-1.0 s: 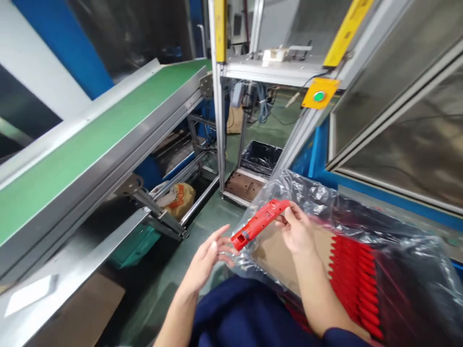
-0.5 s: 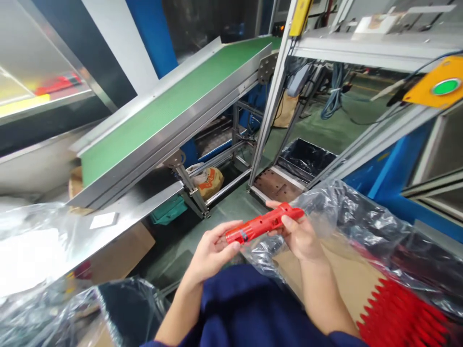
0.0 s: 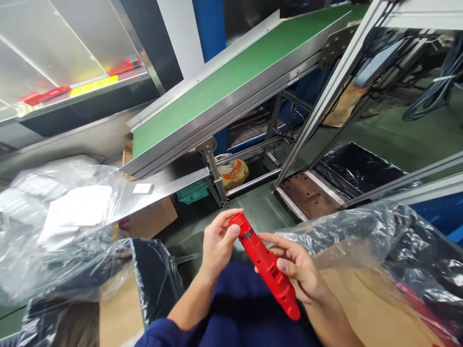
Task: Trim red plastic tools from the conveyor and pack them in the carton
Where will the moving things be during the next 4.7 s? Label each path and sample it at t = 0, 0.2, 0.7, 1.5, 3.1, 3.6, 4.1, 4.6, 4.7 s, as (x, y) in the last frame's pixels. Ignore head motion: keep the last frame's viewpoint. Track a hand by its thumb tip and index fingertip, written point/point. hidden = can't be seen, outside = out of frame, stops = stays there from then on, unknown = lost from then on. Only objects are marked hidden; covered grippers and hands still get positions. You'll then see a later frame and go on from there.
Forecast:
red plastic tool housing: (265, 264) (252, 261) (246, 258) (255, 267) (227, 255) (224, 254) (225, 266) (232, 258) (231, 257)
left hand: (241, 227)/(241, 211) (247, 242)/(246, 207) (248, 241)/(255, 225) (265, 256)/(270, 234) (236, 223)/(251, 259) (231, 221)/(244, 254) (223, 229)/(244, 218) (229, 245)/(233, 209) (229, 246)/(232, 209)
right hand: (279, 264)/(258, 238) (267, 262)/(246, 238) (265, 232)/(264, 228) (265, 240)/(264, 242) outside unknown

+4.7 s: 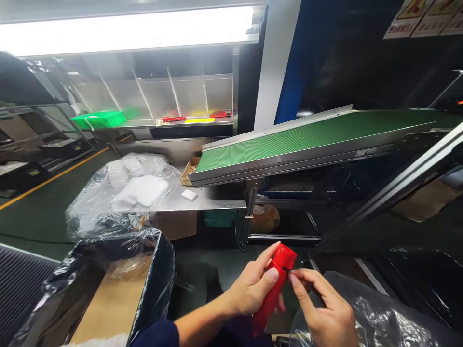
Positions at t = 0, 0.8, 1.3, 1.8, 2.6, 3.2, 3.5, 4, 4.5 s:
red plastic tool housing: (273, 287) (282, 280) (266, 289) (250, 271) (261, 286) (265, 298) (266, 287) (258, 281) (231, 228)
left hand: (278, 273)/(280, 245) (284, 287)/(285, 249) (277, 263)/(279, 244) (258, 244)/(276, 255) (270, 257)/(281, 297) (284, 267)/(288, 266) (282, 267)/(276, 259) (268, 263)/(266, 252) (224, 242)/(232, 232)
right hand: (292, 277)/(289, 279) (289, 282)/(292, 285) (291, 274)/(288, 276) (293, 276)/(288, 274) (280, 266)/(281, 241) (276, 269)/(275, 250) (275, 268)/(274, 253) (266, 265)/(262, 250) (236, 216)/(244, 209)

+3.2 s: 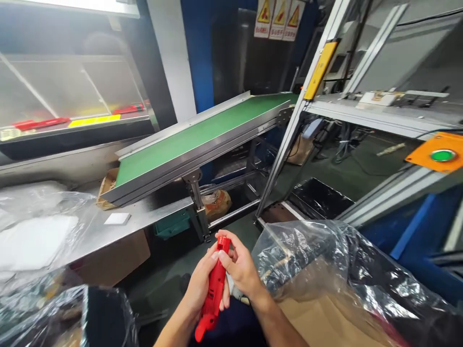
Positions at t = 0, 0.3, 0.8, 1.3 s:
red plastic tool housing: (214, 286) (215, 275) (209, 273) (169, 239)
left hand: (221, 249)/(230, 244) (222, 249)/(222, 243) (211, 252)/(213, 241) (159, 260)/(172, 242)
right hand: (217, 254)/(215, 236) (219, 253)/(217, 239) (210, 255)/(208, 242) (171, 224)/(181, 212)

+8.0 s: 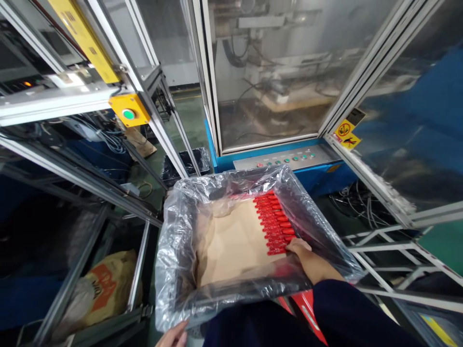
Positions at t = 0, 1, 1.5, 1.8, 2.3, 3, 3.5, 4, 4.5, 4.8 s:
red plastic tool housing: hidden (261, 248) (244, 249) (209, 259) outside hidden outside outside outside outside

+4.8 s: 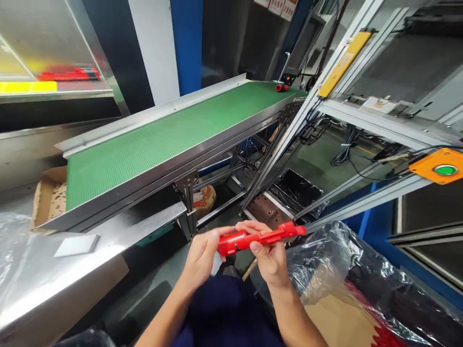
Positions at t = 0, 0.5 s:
red plastic tool housing: (260, 238) (245, 214)
left hand: (224, 233)/(236, 227) (235, 228)/(231, 212)
right hand: (251, 244)/(245, 226) (273, 221)/(274, 198)

